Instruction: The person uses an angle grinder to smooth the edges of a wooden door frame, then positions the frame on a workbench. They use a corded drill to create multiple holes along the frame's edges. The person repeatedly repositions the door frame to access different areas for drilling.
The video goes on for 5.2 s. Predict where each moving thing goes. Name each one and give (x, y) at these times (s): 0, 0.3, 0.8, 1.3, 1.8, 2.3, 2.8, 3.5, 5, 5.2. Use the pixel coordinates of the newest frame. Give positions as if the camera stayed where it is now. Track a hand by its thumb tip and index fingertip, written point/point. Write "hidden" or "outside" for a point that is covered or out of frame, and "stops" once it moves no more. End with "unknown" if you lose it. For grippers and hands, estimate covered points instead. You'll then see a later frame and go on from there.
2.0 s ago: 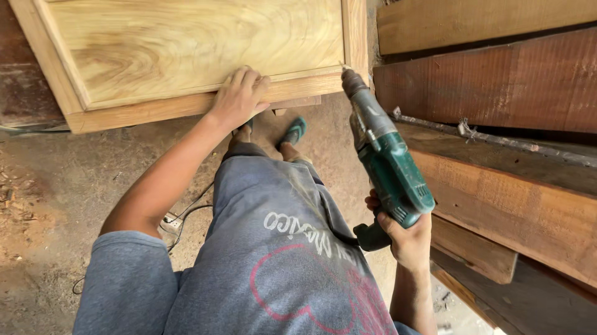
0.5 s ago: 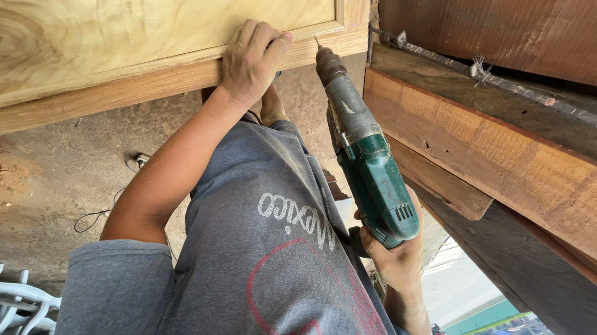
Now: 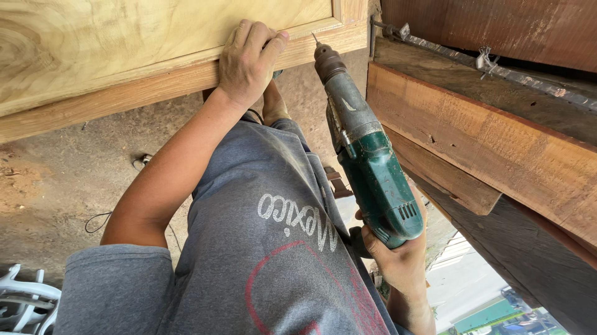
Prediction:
green corded drill: (367, 151) (362, 153) (368, 148) (363, 153) (364, 152) (364, 152) (361, 155) (360, 155) (356, 141) (355, 143)
right hand: (364, 230)/(399, 183) (362, 232)/(402, 187) (365, 228)/(403, 183) (359, 228)/(399, 186) (361, 227)/(404, 185) (363, 225)/(402, 186) (359, 226)/(397, 186) (359, 223)/(397, 183) (353, 210)/(390, 171) (351, 217)/(387, 176)

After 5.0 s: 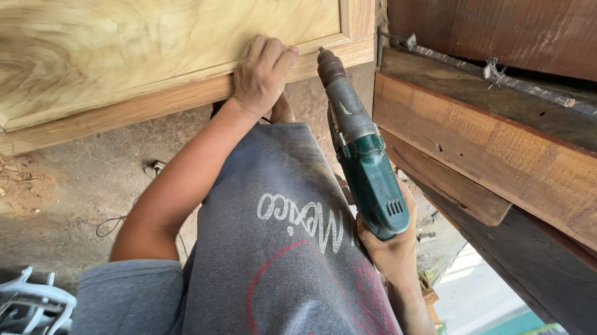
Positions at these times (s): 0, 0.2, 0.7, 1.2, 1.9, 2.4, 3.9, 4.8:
green corded drill: (363, 152) (362, 154) (365, 199) (344, 201) (240, 202) (226, 201) (230, 200) (225, 201)
left hand: (296, 52)/(292, 55) (291, 56)/(291, 55) (286, 60)/(289, 56) (220, 124)/(215, 113) (157, 96)/(155, 88) (160, 88)/(157, 86) (162, 86)/(162, 85) (162, 86)/(162, 83)
right hand: (360, 219)/(397, 181) (359, 226)/(394, 186) (356, 267)/(384, 233) (348, 261)/(375, 226) (247, 280)/(275, 234) (230, 279)/(259, 236) (223, 281)/(261, 238) (215, 283)/(252, 242)

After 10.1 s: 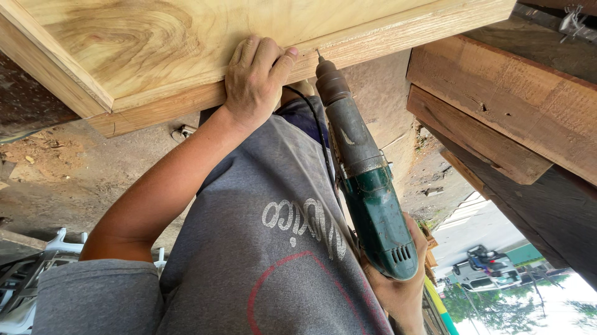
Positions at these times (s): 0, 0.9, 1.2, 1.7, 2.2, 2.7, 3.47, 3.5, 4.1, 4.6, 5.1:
green corded drill: (368, 181) (369, 183) (370, 183) (370, 180) (369, 175) (364, 170) (405, 230) (403, 229) (360, 245) (342, 256) (280, 250)
left hand: (292, 55)/(293, 51) (292, 53)/(292, 52) (291, 54)/(292, 51) (291, 55)/(292, 49) (291, 62)/(293, 48) (290, 56)/(290, 50) (363, 174)/(362, 167) (374, 185)/(373, 178) (365, 248)/(363, 220) (344, 262)/(343, 234) (279, 271)/(285, 233)
right hand: (363, 254)/(408, 218) (362, 255)/(411, 219) (363, 254)/(414, 219) (363, 252)/(412, 216) (364, 249)/(411, 212) (362, 252)/(403, 214) (384, 279)/(425, 260) (382, 275)/(422, 258) (352, 268)/(386, 252) (337, 279)/(370, 252) (284, 276)/(313, 248)

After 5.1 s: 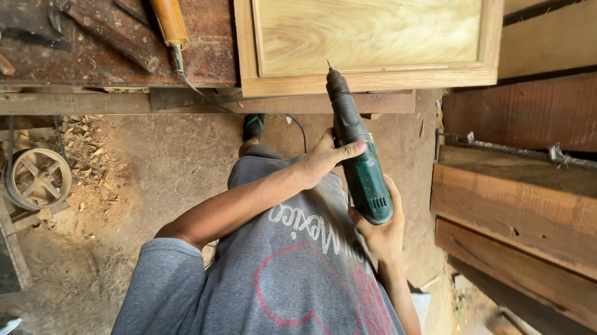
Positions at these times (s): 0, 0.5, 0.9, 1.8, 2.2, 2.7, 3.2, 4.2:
green corded drill: (358, 156) (319, 146) (311, 138) (302, 133) (301, 132) (302, 131) (302, 130) (301, 136)
left hand: (363, 146)/(365, 141) (274, 79)/(274, 70) (276, 78)/(273, 75) (271, 80)/(266, 78) stops
right hand: (350, 212)/(384, 175) (301, 193)/(342, 169) (291, 182)/(336, 162) (281, 171)/(330, 155) (279, 170)/(328, 154) (280, 168)/(328, 152) (281, 169)/(326, 144) (277, 168)/(323, 150)

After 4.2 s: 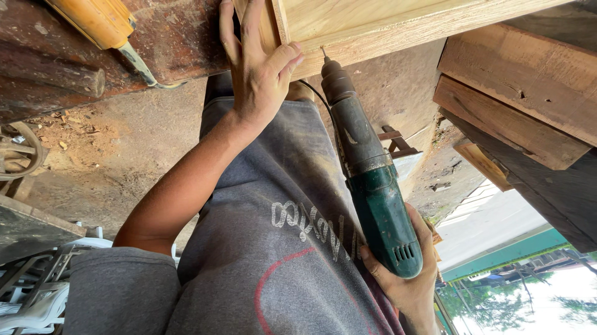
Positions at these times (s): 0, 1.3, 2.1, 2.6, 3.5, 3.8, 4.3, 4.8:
green corded drill: (373, 181) (372, 180) (370, 170) (372, 189) (486, 230) (491, 214) (496, 214) (493, 218)
wooden framed door panel: (387, 15) (387, 15) (387, 15) (387, 15) outside outside outside outside
left hand: (297, 56)/(294, 58) (296, 56)/(296, 58) (298, 55)/(295, 56) (303, 55)/(293, 56) (381, 37)/(384, 21) (373, 31)/(368, 7) (370, 5)/(303, 8) outside
right hand: (364, 252)/(407, 209) (363, 250)/(408, 205) (364, 242)/(407, 195) (362, 269)/(406, 219) (469, 243)/(478, 233) (478, 226)/(486, 217) (487, 224)/(493, 217) (487, 227)/(491, 220)

